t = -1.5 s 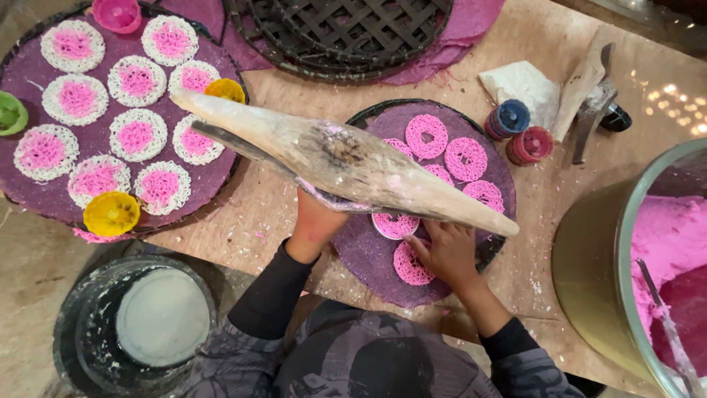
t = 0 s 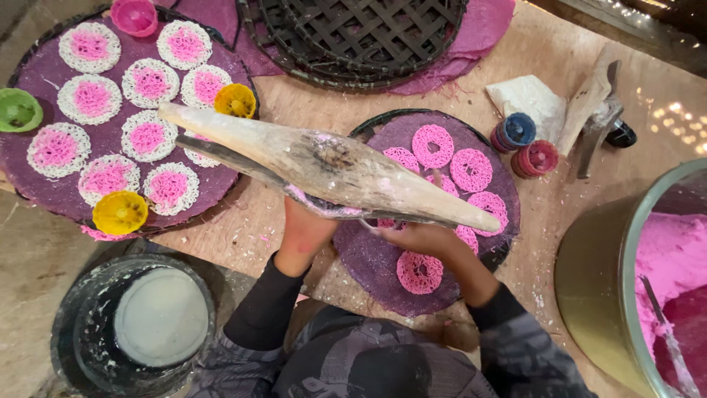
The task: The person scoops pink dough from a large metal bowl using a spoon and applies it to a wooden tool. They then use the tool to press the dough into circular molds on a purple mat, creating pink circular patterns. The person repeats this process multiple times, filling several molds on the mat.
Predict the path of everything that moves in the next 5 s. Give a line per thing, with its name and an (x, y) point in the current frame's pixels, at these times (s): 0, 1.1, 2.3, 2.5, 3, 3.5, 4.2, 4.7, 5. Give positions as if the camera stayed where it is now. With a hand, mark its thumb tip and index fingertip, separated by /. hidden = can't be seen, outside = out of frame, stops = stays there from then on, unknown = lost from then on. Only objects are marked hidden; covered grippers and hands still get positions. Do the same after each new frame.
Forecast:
wooden press handle with white plunger: (331, 164) (403, 142) (376, 173) (375, 169) (390, 170) (415, 154) (492, 234) (523, 318) (641, 279)
wooden press handle with dough barrel: (315, 202) (373, 173) (367, 197) (365, 193) (375, 190) (393, 167) (424, 228) (409, 269) (416, 282)
white ring mold: (379, 221) (359, 194) stops
left hand: (357, 200)/(341, 171) (347, 216)/(355, 97) (262, 117)/(279, 149) (249, 107)/(268, 139) (367, 163)/(364, 150) (365, 182)/(367, 175) (430, 248)/(440, 214) (404, 293)/(412, 264) (429, 314)/(441, 281)
right hand: (377, 233)/(377, 198) (453, 223)/(423, 205) (413, 190)/(444, 207) (408, 190)/(436, 193) (426, 197)/(436, 190) (441, 184)/(449, 179) (547, 118)/(538, 71) (505, 306)/(527, 299) outside

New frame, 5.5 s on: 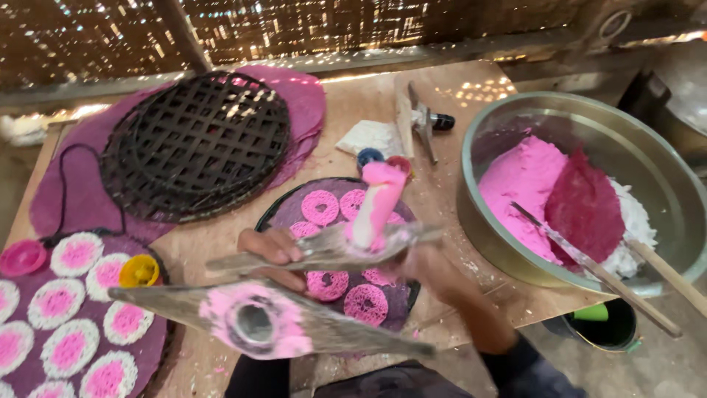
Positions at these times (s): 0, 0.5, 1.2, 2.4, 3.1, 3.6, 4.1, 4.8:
wooden press handle with white plunger: (359, 243) (376, 269) (358, 269) (322, 246) (293, 239) (323, 227) (340, 208) (276, 204)
wooden press handle with dough barrel: (256, 321) (280, 310) (254, 299) (233, 316) (264, 326) (317, 298) (389, 259) (350, 248)
long narrow spoon with wooden handle: (591, 266) (591, 266) (591, 266) (574, 254) (580, 251) (607, 299) (526, 277) (469, 276)
left hand: (312, 306)/(306, 287) (322, 307)/(329, 295) (312, 304)/(298, 288) (274, 296)/(269, 277) (257, 293)/(254, 262) (337, 268)/(327, 246) (388, 229)/(382, 224) (339, 222)/(332, 222)
right hand: (389, 264)/(384, 260) (436, 244)/(433, 216) (384, 300)/(392, 244) (555, 247)/(560, 235) (558, 240)/(567, 246) (573, 286)/(576, 285) (530, 280)/(529, 272) (476, 293)/(474, 270)

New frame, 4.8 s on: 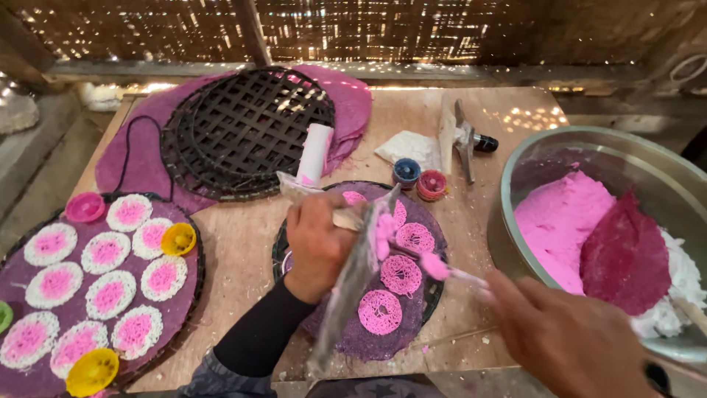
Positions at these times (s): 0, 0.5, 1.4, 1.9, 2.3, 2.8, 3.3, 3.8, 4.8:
wooden press handle with white plunger: (307, 188) (316, 192) (318, 198) (316, 199) (341, 211) (417, 283) (383, 262) (333, 227) (296, 241)
wooden press handle with dough barrel: (373, 241) (352, 230) (373, 247) (362, 226) (241, 222) (272, 217) (324, 302) (304, 255) (287, 262)
long narrow spoon with wooden handle: (492, 287) (494, 277) (460, 287) (436, 289) (594, 260) (599, 267) stops
left hand: (367, 214)/(359, 213) (343, 201)/(313, 197) (364, 231)/(365, 220) (344, 200)/(321, 205) (311, 200)/(290, 197) (308, 208)/(286, 202) (356, 322)/(338, 296) (319, 277)/(307, 227) (187, 212)/(199, 234)
right hand: (497, 305)/(498, 281) (483, 276)/(486, 253) (454, 295)/(438, 260) (431, 289)/(425, 276) (592, 269)/(596, 269) (426, 266)/(417, 253) (394, 318)/(395, 242) (373, 253)/(349, 276) (338, 249)/(365, 257)

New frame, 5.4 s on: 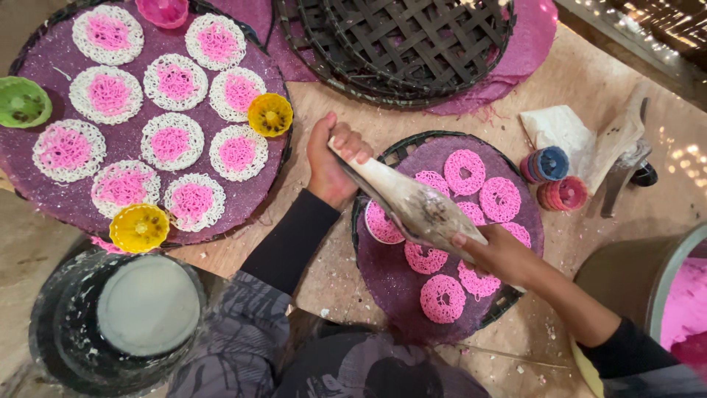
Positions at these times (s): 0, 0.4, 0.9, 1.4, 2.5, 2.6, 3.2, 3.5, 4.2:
wooden press handle with white plunger: (418, 207) (470, 194) (376, 168) (333, 160) (332, 210) (338, 223) (441, 284) (418, 293) (429, 290)
wooden press handle with dough barrel: (400, 227) (433, 199) (355, 203) (320, 205) (322, 254) (327, 264) (414, 304) (399, 313) (414, 310)
white ring mold: (386, 221) (386, 221) (386, 221) (392, 227) (397, 288) (394, 293) stops
left hand: (328, 110)/(332, 140) (330, 103)/(391, 93) (409, 223)/(395, 169) (366, 199)/(348, 170) (363, 245)/(347, 216) (377, 262)/(359, 224) (338, 260)/(402, 255) (314, 219)/(333, 256) (339, 220)/(342, 252)
right hand: (455, 237)/(469, 260) (511, 242)/(497, 262) (437, 235)/(428, 233) (409, 230)/(418, 212) (409, 323)/(414, 264) (435, 308)/(442, 257) (497, 341)/(471, 329) (455, 306)/(462, 329) (469, 307)/(489, 321)

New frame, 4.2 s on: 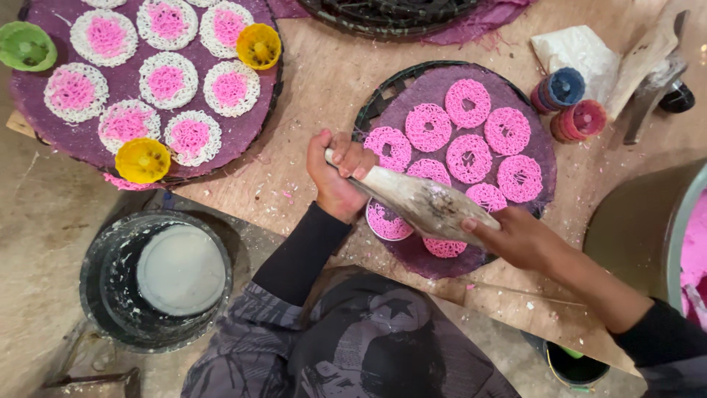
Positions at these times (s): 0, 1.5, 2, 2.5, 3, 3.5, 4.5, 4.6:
wooden press handle with white plunger: (422, 203) (342, 168) (296, 153) (302, 153) (304, 157) (429, 231) (624, 197) (593, 181)
wooden press handle with dough barrel: (407, 224) hidden (285, 186) (291, 185) (293, 188) (405, 186) (469, 218) (459, 196)
left hand: (323, 127)/(328, 162) (381, 195)/(381, 165) (330, 169)/(320, 146) (339, 172)/(329, 147) (339, 172)/(327, 147) (450, 223)/(465, 205) (503, 265)/(526, 237) (507, 223)/(525, 192)
right hand: (466, 224)/(489, 241) (459, 218)/(444, 214) (429, 231)/(423, 212) (427, 230)/(429, 219) (438, 228)/(425, 211) (638, 178)/(610, 153) outside outside/(691, 237)

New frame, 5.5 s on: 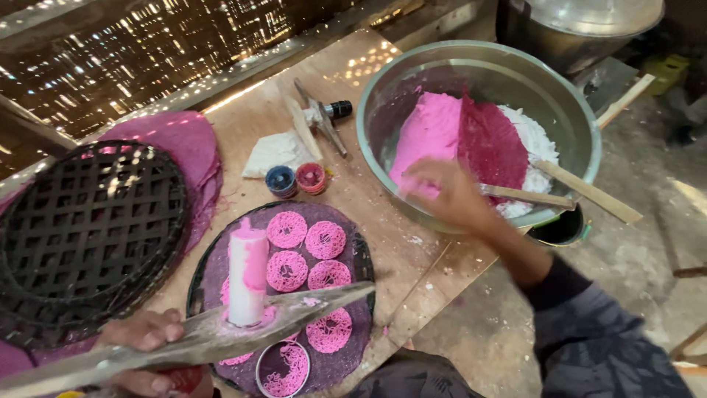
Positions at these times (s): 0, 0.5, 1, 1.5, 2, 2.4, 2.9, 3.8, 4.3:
wooden press handle with white plunger: (241, 326) (240, 287) (238, 283) (237, 284) (258, 245) (308, 161) (311, 96) (288, 117) (244, 153)
wooden press handle with dough barrel: (186, 381) (282, 357) (281, 339) (235, 355) (289, 294) (349, 190) (375, 129) (333, 148) (304, 164)
long narrow spoon with wooden handle: (508, 193) (485, 184) (482, 86) (480, 148) (507, 187) (516, 167) (481, 152) (466, 174) (407, 218)
left hand: (169, 386)/(155, 383) (170, 321)/(194, 296) (220, 335)/(216, 322) (174, 327)/(194, 305) (276, 263)/(261, 242) (367, 192)/(328, 162) (369, 127)/(358, 114) (333, 146)/(315, 136) (245, 172)/(266, 151)
right hand: (409, 197)/(412, 183) (481, 183)/(469, 176) (459, 89)/(457, 91) (458, 156)/(454, 156) (472, 187)/(464, 187) (497, 175)/(484, 162) (445, 153)/(436, 139) (456, 178)/(448, 169) (401, 220)/(396, 206)

